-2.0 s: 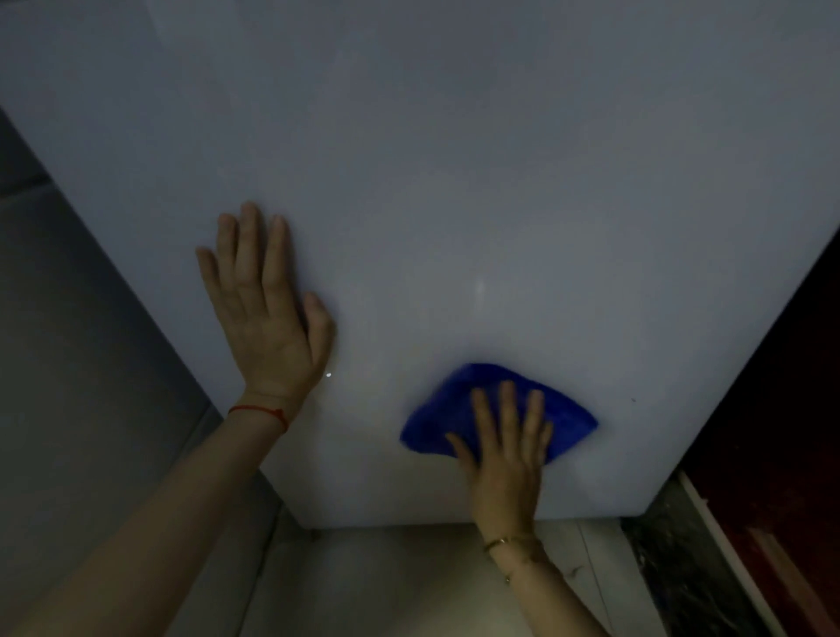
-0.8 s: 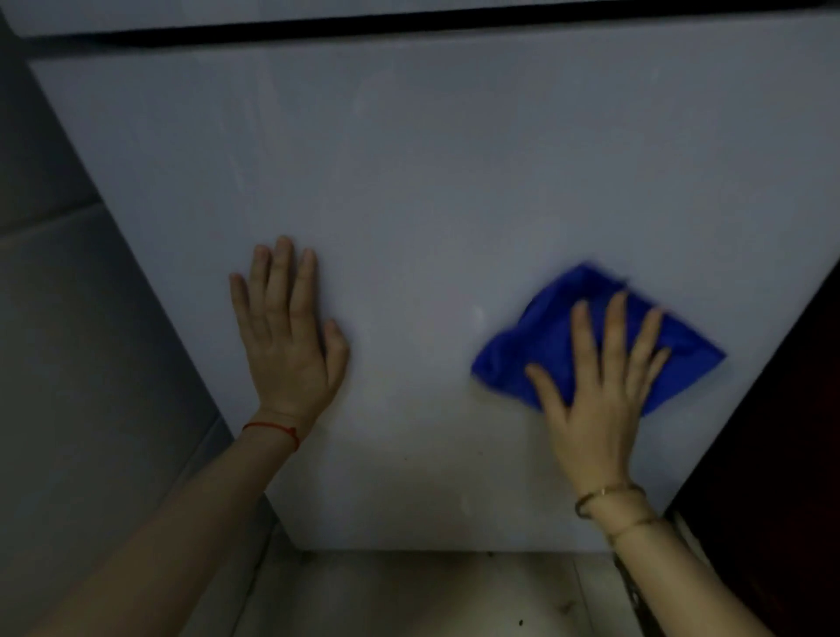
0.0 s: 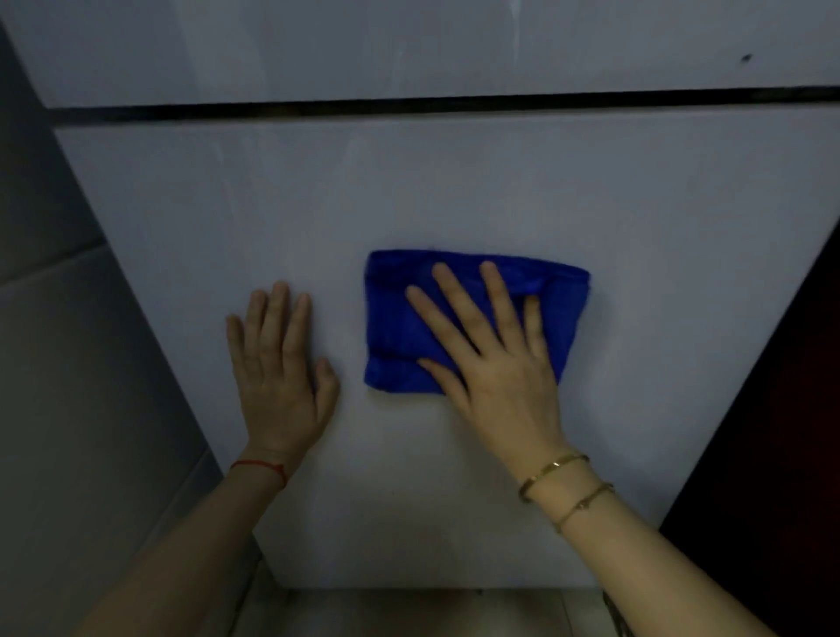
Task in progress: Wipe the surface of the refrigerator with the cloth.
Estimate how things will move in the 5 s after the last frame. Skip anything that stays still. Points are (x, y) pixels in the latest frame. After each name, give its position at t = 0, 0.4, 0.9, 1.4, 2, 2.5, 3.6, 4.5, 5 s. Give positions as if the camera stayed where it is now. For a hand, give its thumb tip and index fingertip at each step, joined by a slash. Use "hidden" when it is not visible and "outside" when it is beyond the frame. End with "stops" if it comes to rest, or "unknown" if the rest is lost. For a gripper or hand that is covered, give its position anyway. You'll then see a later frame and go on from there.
blue cloth: (470, 320) (421, 263) (469, 319) (448, 402) (427, 462) (516, 409) (504, 340) (449, 322) (445, 429)
left hand: (318, 346)/(296, 290) (318, 346)/(291, 292) (305, 343)/(253, 292) (304, 344)/(255, 290) (304, 344)/(252, 291) (304, 344)/(252, 291) (307, 344)/(257, 290) stops
right hand: (428, 348)/(428, 283) (368, 288)/(368, 216) (412, 340)/(422, 278) (398, 420)/(414, 367) (383, 484)/(413, 434) (465, 406)/(524, 367) (454, 357)/(484, 297) (399, 346)/(425, 278) (405, 450)/(425, 397)

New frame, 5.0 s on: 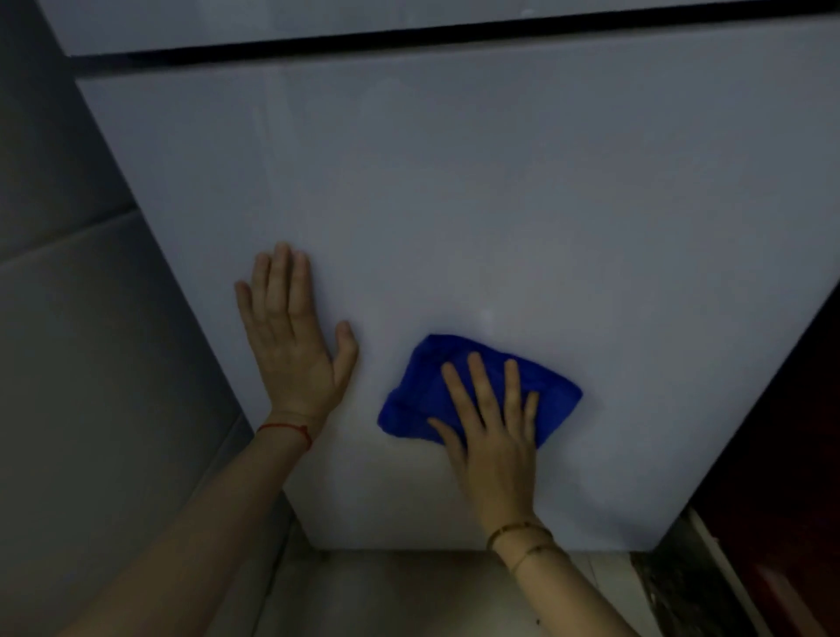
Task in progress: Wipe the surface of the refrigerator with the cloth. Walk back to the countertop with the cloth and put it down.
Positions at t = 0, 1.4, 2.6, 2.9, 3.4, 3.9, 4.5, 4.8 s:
blue cloth: (478, 393) (531, 353) hidden hidden hidden hidden hidden hidden
left hand: (337, 308)/(289, 253) (326, 314)/(322, 274) unknown
right hand: (437, 414)/(458, 360) (542, 351)/(540, 298) unknown

